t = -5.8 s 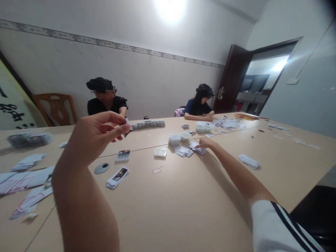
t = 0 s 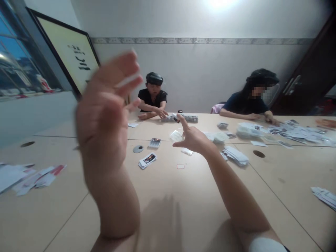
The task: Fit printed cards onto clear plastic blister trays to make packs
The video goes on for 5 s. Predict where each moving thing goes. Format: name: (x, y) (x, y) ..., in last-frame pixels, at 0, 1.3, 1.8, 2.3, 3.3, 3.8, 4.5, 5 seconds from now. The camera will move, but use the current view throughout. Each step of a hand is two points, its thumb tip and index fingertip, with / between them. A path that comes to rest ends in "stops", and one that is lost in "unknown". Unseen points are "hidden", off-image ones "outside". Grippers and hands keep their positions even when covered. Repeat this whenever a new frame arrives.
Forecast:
clear plastic blister tray with yellow items: (176, 137) (174, 123) (181, 122) (190, 120) (199, 119) (204, 118) (198, 117) (197, 116)
small black and white printed card: (176, 118) (202, 90) (212, 89) (221, 91) (231, 100) (237, 98) (234, 92) (234, 90)
left hand: (143, 97)/(147, 69) (177, 126)/(165, 113) (191, 133)/(193, 108) (198, 132)/(202, 107) (206, 128)/(208, 103) (211, 128)/(216, 102) (209, 125)/(207, 101) (211, 123)/(206, 100)
right hand: (174, 145)/(178, 113) (184, 120)/(203, 90) (193, 115)/(213, 91) (201, 117)/(222, 90) (209, 115)/(231, 98) (212, 117)/(234, 99) (206, 117)/(235, 91) (207, 114)/(234, 90)

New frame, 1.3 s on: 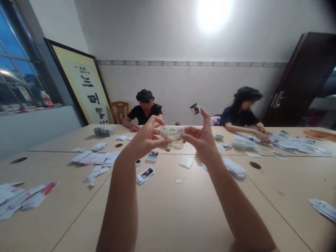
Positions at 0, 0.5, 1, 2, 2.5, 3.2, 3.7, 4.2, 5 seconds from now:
clear plastic blister tray with yellow items: (172, 137) (178, 137) (186, 135) (194, 134) (198, 134) (193, 132) (192, 131) (189, 122) (189, 124)
small black and white printed card: (195, 109) (204, 108) (211, 111) (219, 118) (223, 117) (220, 112) (220, 111) (225, 115) (216, 116)
left hand: (175, 141)/(164, 128) (187, 147)/(189, 124) (194, 146)/(196, 124) (200, 142)/(201, 121) (205, 142)/(207, 120) (203, 140)/(199, 119) (204, 138)/(199, 118) (192, 130)/(193, 112) (180, 128)/(195, 113)
right hand: (181, 135)/(197, 108) (189, 131)/(205, 109) (195, 132)/(212, 109) (202, 131)/(219, 117) (205, 133)/(221, 118) (199, 133)/(222, 111) (200, 130)/(221, 110) (203, 124)/(226, 115) (196, 126)/(214, 116)

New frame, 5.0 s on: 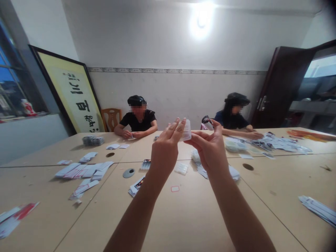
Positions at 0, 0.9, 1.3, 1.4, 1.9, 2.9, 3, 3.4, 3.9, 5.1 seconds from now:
clear plastic blister tray with yellow items: (183, 131) (185, 133) (188, 134) (189, 133) (189, 134) (187, 134) (187, 135) (185, 134) (185, 132) (189, 135)
small black and white printed card: (207, 122) (209, 122) (212, 120) (213, 119) (211, 119) (211, 119) (210, 119) (213, 117) (210, 118) (210, 116)
left hand: (174, 135)/(188, 120) (176, 137)/(189, 122) (188, 138)/(192, 125) (191, 138)/(193, 125) (195, 139)/(189, 119) (195, 140)/(188, 127) (195, 140)/(188, 127) (192, 139)/(185, 126) (188, 139)/(188, 125) (191, 142)/(192, 128)
right hand: (189, 133)/(206, 123) (190, 135)/(209, 120) (194, 135)/(211, 119) (194, 135)/(212, 119) (194, 135)/(211, 118) (194, 136)/(210, 118) (194, 136)/(210, 118) (195, 133)/(213, 115) (188, 136)/(209, 117) (191, 137)/(210, 116)

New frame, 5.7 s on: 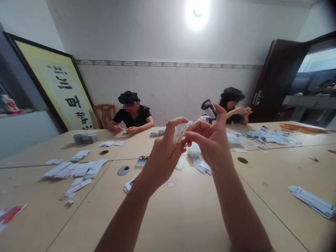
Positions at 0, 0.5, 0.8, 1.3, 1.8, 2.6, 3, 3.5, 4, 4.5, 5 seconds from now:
clear plastic blister tray with yellow items: (182, 132) (182, 134) (182, 135) (180, 136) (180, 137) (178, 138) (178, 138) (175, 139) (168, 128) stops
left hand: (190, 140)/(186, 123) (192, 141)/(188, 123) (192, 143)/(188, 126) (192, 145)/(188, 126) (192, 145)/(188, 128) (190, 148)/(187, 128) (188, 149)/(186, 130) (185, 146)/(181, 126) (188, 138)/(185, 134) (188, 141)/(183, 142) (185, 136)/(185, 137)
right hand: (187, 134)/(209, 105) (188, 135)/(213, 100) (188, 136)/(220, 97) (186, 138)/(211, 100) (186, 140)/(206, 107) (186, 142)/(202, 106) (187, 138)/(205, 106) (186, 136)/(204, 105) (185, 135)/(208, 103) (185, 140)/(202, 105) (190, 137)/(203, 105)

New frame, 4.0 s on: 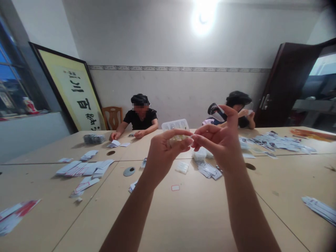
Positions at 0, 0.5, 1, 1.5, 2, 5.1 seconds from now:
clear plastic blister tray with yellow items: (176, 131) (176, 131) (175, 131) (182, 132) (182, 133) (197, 138)
left hand: (195, 141)/(193, 136) (196, 144)/(190, 145) (192, 139)/(192, 140) (193, 141)/(196, 138) (197, 141)/(197, 141) (95, 119)/(97, 114)
right hand: (193, 138)/(215, 107) (192, 143)/(209, 109) (197, 140)/(210, 109) (198, 140)/(209, 110) (203, 130)/(218, 108) (200, 128)/(221, 109)

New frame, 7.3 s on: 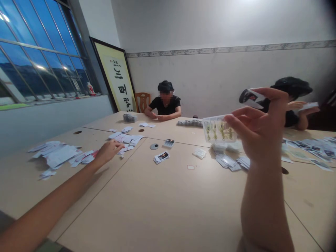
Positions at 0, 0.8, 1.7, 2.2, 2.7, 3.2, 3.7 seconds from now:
clear plastic blister tray with yellow items: (219, 129) (217, 130) (209, 119) (203, 111) (192, 117) (193, 128) (197, 128)
small black and white printed card: (251, 97) (245, 99) (256, 98) (248, 100) (223, 98) (210, 100) (214, 98)
left hand: (127, 145)/(124, 148) (131, 137)/(129, 141) (206, 126)/(202, 99) (194, 118)/(191, 123) (185, 107)/(188, 110) (195, 109)/(199, 108) (201, 109)/(206, 109)
right hand: (222, 120)/(251, 93) (220, 120)/(245, 97) (224, 108)/(254, 98) (219, 108)/(248, 99) (202, 117)/(221, 99) (195, 130)/(212, 101) (195, 129)/(216, 98)

